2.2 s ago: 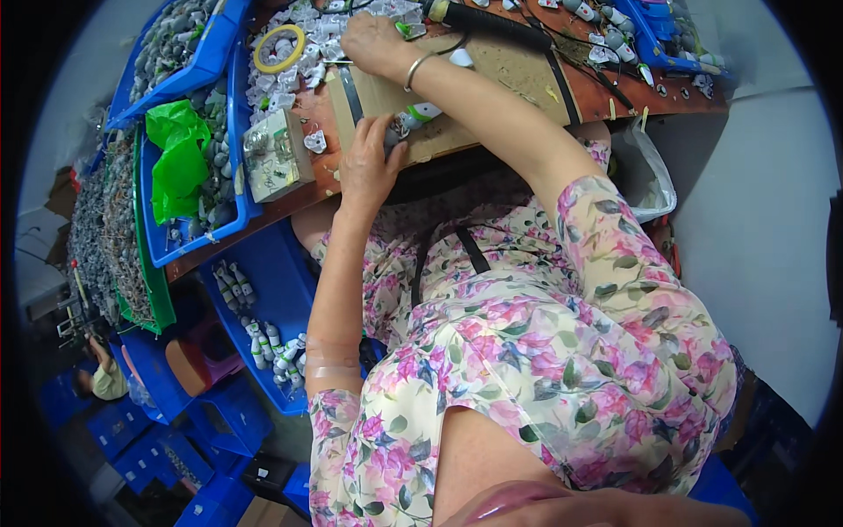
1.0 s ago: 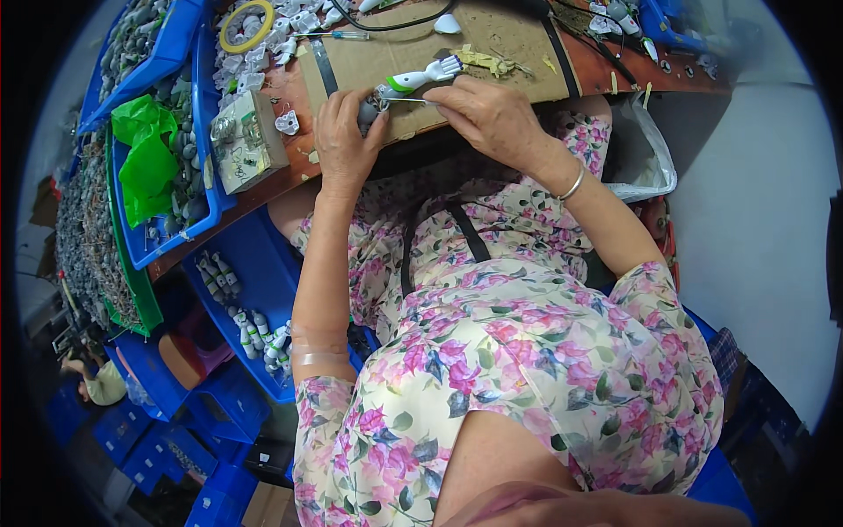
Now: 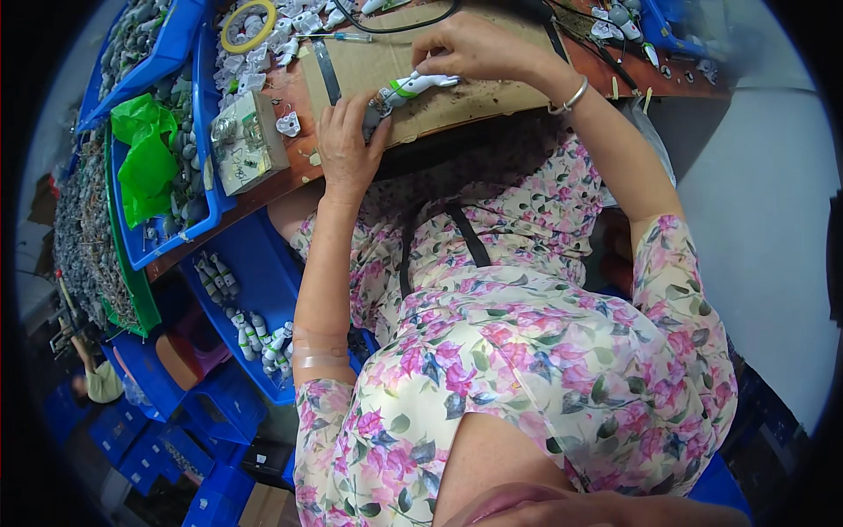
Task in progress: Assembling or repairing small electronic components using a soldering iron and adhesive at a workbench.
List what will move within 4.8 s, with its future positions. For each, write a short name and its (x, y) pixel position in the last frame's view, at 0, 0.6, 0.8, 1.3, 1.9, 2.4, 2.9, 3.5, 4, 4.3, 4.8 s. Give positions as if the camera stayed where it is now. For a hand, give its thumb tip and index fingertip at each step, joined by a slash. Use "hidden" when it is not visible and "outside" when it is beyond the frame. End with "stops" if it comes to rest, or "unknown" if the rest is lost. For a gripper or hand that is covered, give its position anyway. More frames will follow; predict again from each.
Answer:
white, green and grey toy robot arm: (402, 90) (405, 89) (399, 92) (388, 94) (368, 105) (359, 115) (364, 85) (392, 76) (379, 76) stops
white needle-tipped applicator pen: (429, 59) (499, 34) (473, 26) (513, 18) stops
small white plastic cover: (448, 27) (448, 27) (446, 26) (440, 33) (375, 102) (366, 99) (357, 95) (379, 90) (363, 89) stops
black corded electric screwdriver: (524, 7) (524, 7) (524, 7) (524, 7) (524, 7) (524, 7) (524, 7) outside outside outside outside
left hand: (384, 119)/(375, 96) (380, 125)/(379, 105) (380, 125)/(367, 99) (372, 120)/(359, 102) (377, 117)/(361, 101) (377, 120)/(361, 103) (367, 109)/(349, 91) (379, 111)/(366, 82) (251, 79)/(253, 71) (250, 87)/(249, 87) (254, 64)/(247, 67)
right hand: (418, 71)/(414, 64) (491, 31)/(500, 22) (462, 29)/(474, 15) (442, 46)/(444, 25) (395, 111)/(382, 87) (397, 112)/(384, 98) (429, 88)/(424, 59) outside outside outside outside

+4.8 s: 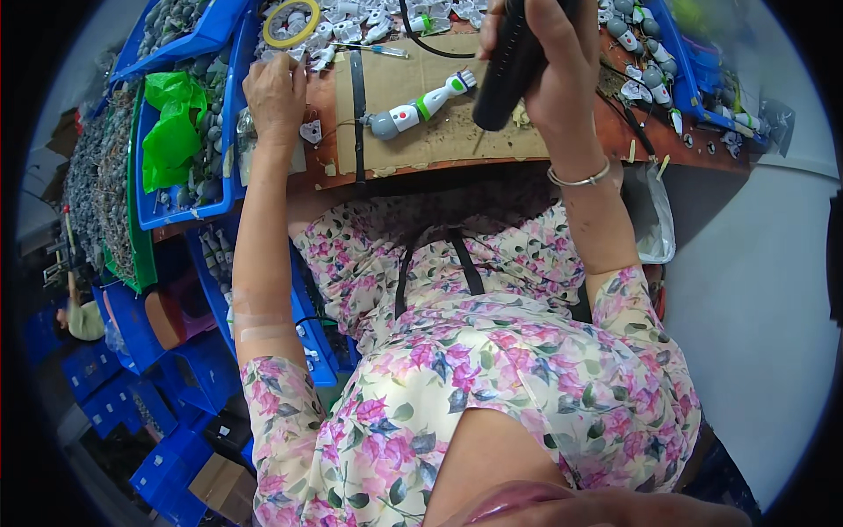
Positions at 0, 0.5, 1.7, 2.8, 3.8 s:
white, green and grey toy robot arm: (420, 108) (419, 110) (424, 108) (497, 87) (423, 101)
black corded electric screwdriver: (515, 55) (398, 41) (388, 48) (443, 44) (476, 17)
left hand: (301, 64)/(294, 66) (387, 114)/(374, 95) (410, 123)/(392, 98) (419, 139)/(406, 112) (392, 128)/(387, 101)
right hand: outside outside outside (345, 110)/outside (461, 24)/outside

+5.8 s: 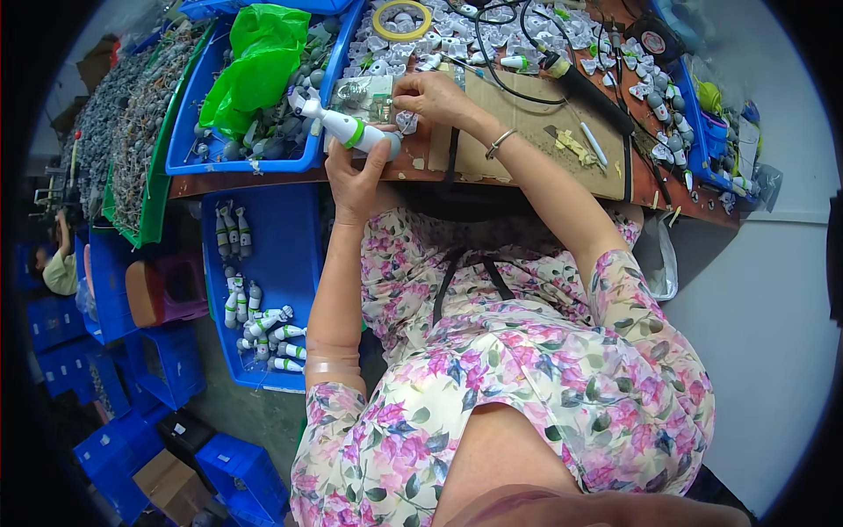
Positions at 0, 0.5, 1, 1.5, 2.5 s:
white, green and grey toy robot arm: (352, 132) (370, 122) (369, 120) (389, 92) (383, 86)
left hand: (384, 142)/(376, 130) (404, 142)/(387, 131) (404, 140)/(388, 131) (420, 125)/(386, 120) (421, 132)/(386, 129)
right hand: (393, 101)/(396, 99) (392, 100)/(394, 107) (387, 98)/(398, 105) (391, 122)/(396, 90) (388, 124)/(393, 97)

